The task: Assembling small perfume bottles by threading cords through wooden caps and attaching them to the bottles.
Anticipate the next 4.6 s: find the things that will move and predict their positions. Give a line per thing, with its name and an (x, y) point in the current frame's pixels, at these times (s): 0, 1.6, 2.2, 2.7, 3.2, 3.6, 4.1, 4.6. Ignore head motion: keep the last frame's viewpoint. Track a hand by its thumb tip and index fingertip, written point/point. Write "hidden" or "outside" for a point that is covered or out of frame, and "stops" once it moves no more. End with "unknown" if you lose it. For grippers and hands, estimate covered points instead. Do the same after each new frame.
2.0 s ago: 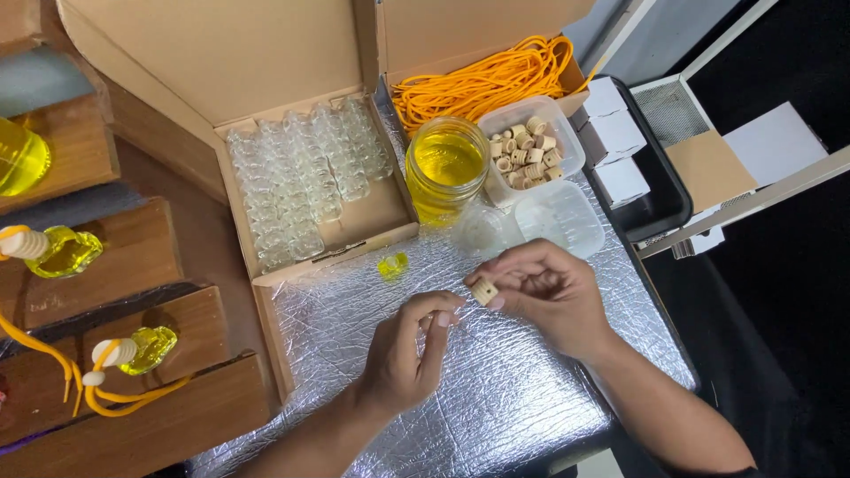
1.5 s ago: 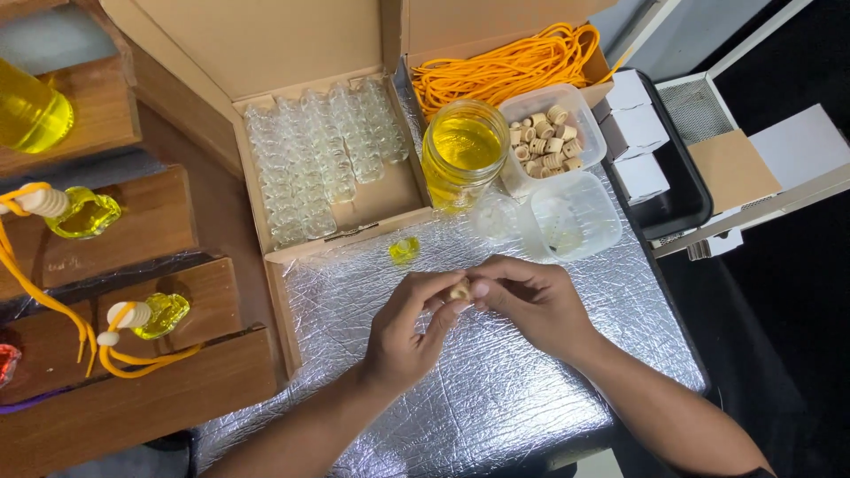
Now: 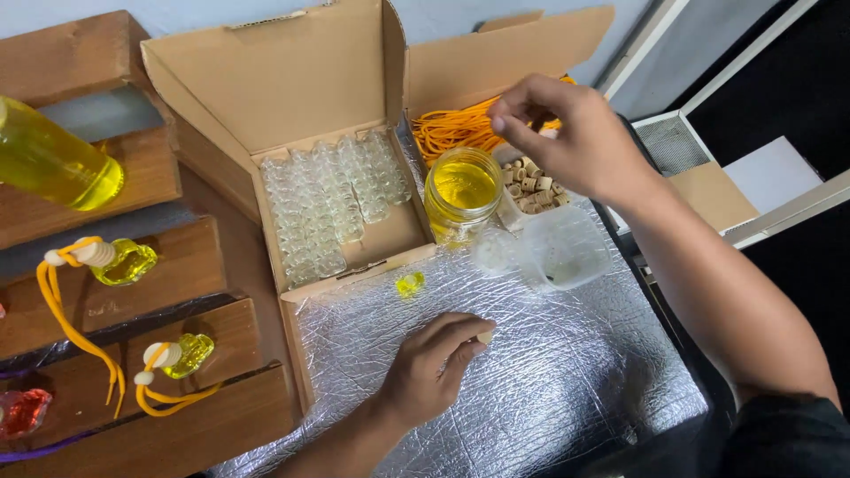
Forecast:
ribbed wooden cap: (485, 335) (480, 333) (469, 323) (440, 300) (441, 304) (444, 307) (452, 313) (460, 324)
orange cord: hidden (572, 55) (508, 376) (500, 381) (477, 368) stops
left hand: (479, 346)/(490, 323) (477, 348)/(484, 327) (459, 334)/(473, 319) (430, 303)/(438, 288) (429, 309)/(443, 293) (432, 312)/(447, 297) (450, 322)/(454, 304) (467, 328)/(457, 311)
right hand: (496, 126)/(494, 124) outside/(746, 6) outside (479, 324)/(474, 296) (475, 314)/(470, 305) (475, 315)/(470, 310) (470, 312)/(466, 306) (462, 316)/(454, 298)

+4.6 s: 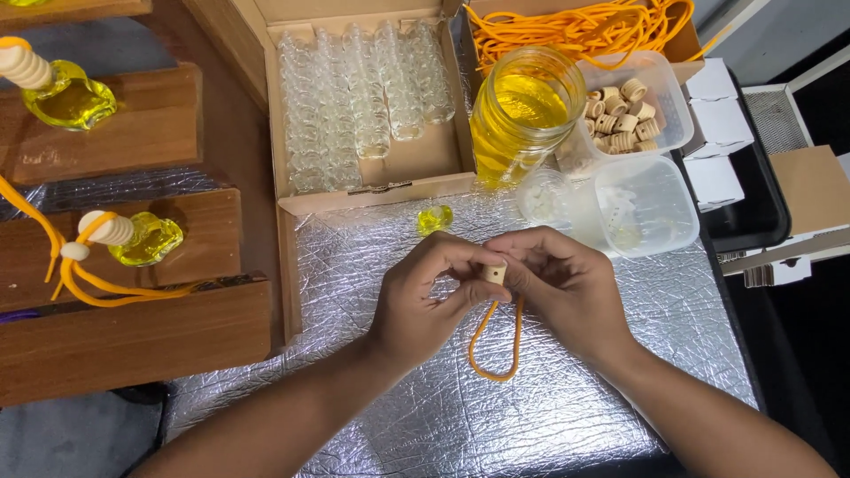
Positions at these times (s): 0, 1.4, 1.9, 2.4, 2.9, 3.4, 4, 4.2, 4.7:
ribbed wooden cap: (494, 274) (493, 270) (490, 248) (487, 257) (490, 265) (515, 249) (501, 250) (502, 247) (514, 241)
orange cord: (499, 339) (511, 334) (511, 327) (511, 330) (512, 331) (508, 311) (496, 303) (494, 302) (498, 292)
left hand: (502, 280)/(492, 256) (498, 273)/(495, 247) (485, 256)/(477, 235) (469, 250)/(479, 246) (470, 257)/(472, 255) (457, 254)/(464, 255) (470, 263)/(483, 246) (469, 267)/(488, 243) (470, 274)/(495, 242)
right hand: (495, 267)/(488, 243) (495, 254)/(478, 250) (510, 251)/(506, 239) (508, 257)/(511, 244) (476, 284)/(479, 238) (509, 263)/(509, 230) (494, 271)/(498, 228) (496, 267)/(501, 223) (505, 262)/(510, 221)

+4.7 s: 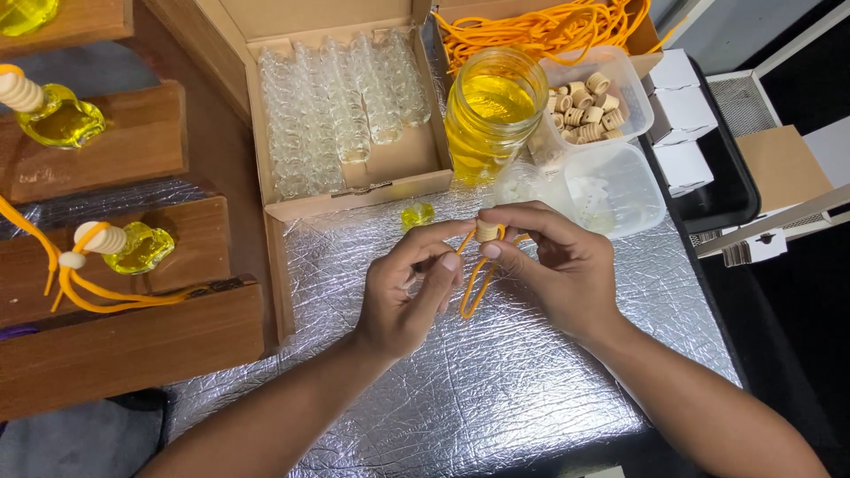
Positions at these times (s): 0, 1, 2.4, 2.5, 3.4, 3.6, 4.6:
ribbed wooden cap: (487, 230) (507, 216) (500, 219) (499, 220) (480, 234) (482, 230) (504, 213)
orange cord: (475, 279) (482, 257) (459, 284) (456, 280) (449, 295) (445, 305) (478, 296)
left hand: (448, 263)/(470, 232) (462, 280)/(484, 217) (437, 289)/(444, 304) (436, 282)/(438, 299) (454, 254)/(466, 233) (454, 255)/(470, 230) (464, 296)/(484, 216)
right hand: (481, 250)/(482, 210) (496, 236)/(500, 197) (499, 238)/(502, 201) (498, 240)/(501, 205) (476, 254)/(478, 217) (478, 250)/(480, 214) (498, 235)/(508, 195)

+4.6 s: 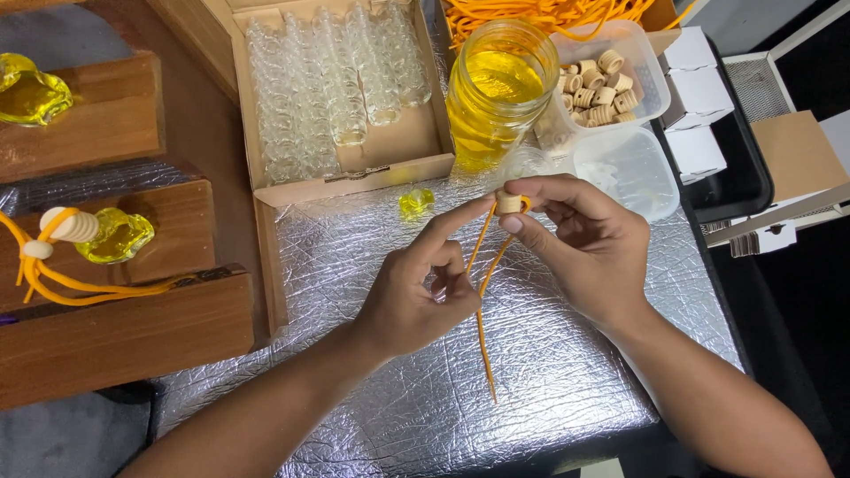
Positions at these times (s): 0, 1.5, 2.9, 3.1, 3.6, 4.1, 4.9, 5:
ribbed wooden cap: (510, 202) (483, 214) (472, 246) (481, 235) (523, 196) (561, 177) stops
orange cord: (481, 289) (488, 299) (478, 316) (471, 310) (503, 272) (524, 284) (530, 294) (529, 293)
left hand: (465, 288)/(489, 205) (460, 240)/(469, 209) (461, 237)/(479, 216) (461, 232)/(504, 229) (504, 292)/(508, 330) (514, 358)/(517, 355) (518, 374)/(522, 377) (517, 375)/(526, 373)
right hand: (503, 225)/(514, 182) (483, 230)/(481, 196) (471, 261)/(473, 231) (478, 254)/(478, 221) (524, 209)/(530, 178) (569, 186)/(576, 161) (570, 187)/(574, 151) (570, 189)/(576, 148)

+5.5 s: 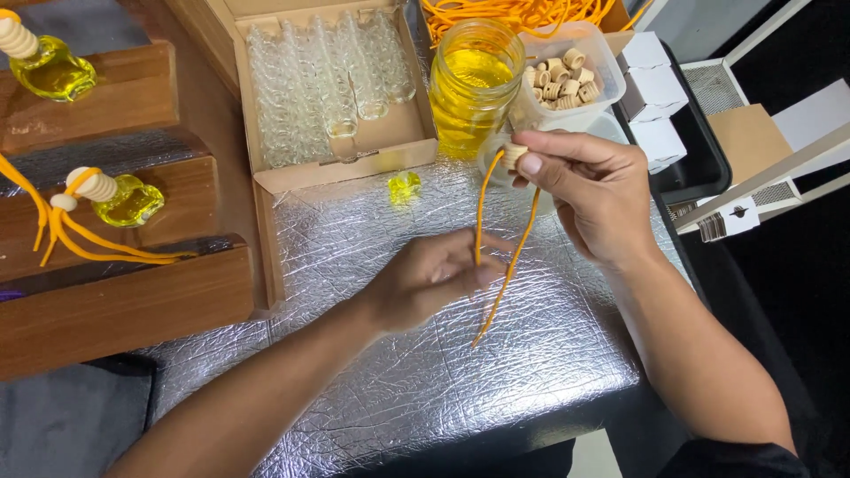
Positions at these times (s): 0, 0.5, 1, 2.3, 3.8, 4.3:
ribbed wooden cap: (514, 157) (471, 191) (479, 188) (476, 206) (519, 162) (468, 202)
orange cord: (505, 248) (476, 270) (479, 269) (467, 288) (501, 252) (477, 279)
left hand: (493, 274)/(509, 257) (447, 212)/(453, 185) (455, 222)/(464, 182) (483, 242)/(475, 221) (501, 302)/(508, 294) (454, 220)/(457, 191)
right hand: (521, 162)/(524, 135) (478, 199)/(477, 171) (482, 193)/(483, 167) (483, 216)/(487, 191) (528, 171)/(530, 145) (478, 209)/(474, 186)

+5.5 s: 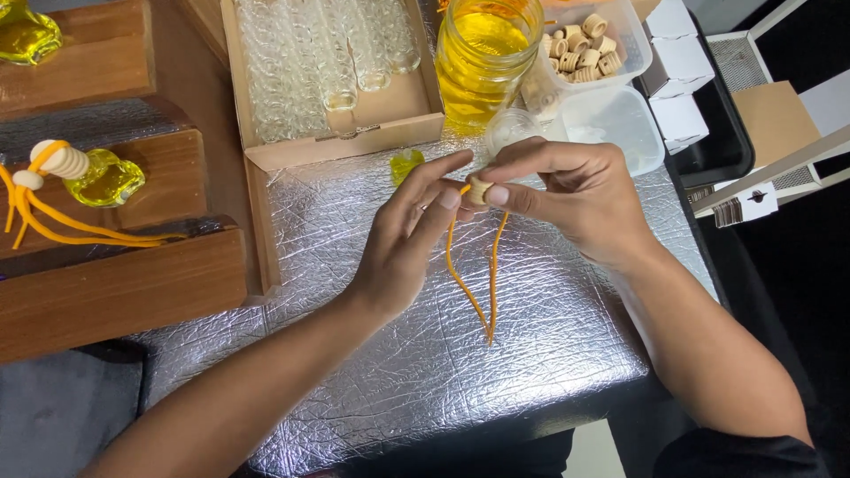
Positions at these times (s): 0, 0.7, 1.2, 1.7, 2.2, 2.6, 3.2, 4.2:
ribbed wooden cap: (478, 190) (523, 154) (552, 133) (555, 132) (569, 118) (555, 124) (482, 182) (480, 191)
orange cord: (478, 266) (487, 225) (524, 226) (527, 238) (535, 231) (530, 232) (482, 259) (483, 262)
left hand: (452, 198)/(472, 154) (486, 230)/(495, 262) (512, 296)/(529, 292) (516, 323)/(528, 328) (515, 338)/(524, 332) (515, 339)/(526, 332) (465, 199)/(467, 174) (463, 203)/(467, 194)
right hand: (477, 202)/(480, 175) (535, 163)/(536, 137) (561, 138)/(560, 112) (566, 137)/(566, 115) (582, 122)/(577, 96) (570, 129)/(565, 105) (496, 191)/(488, 165) (494, 199)/(487, 174)

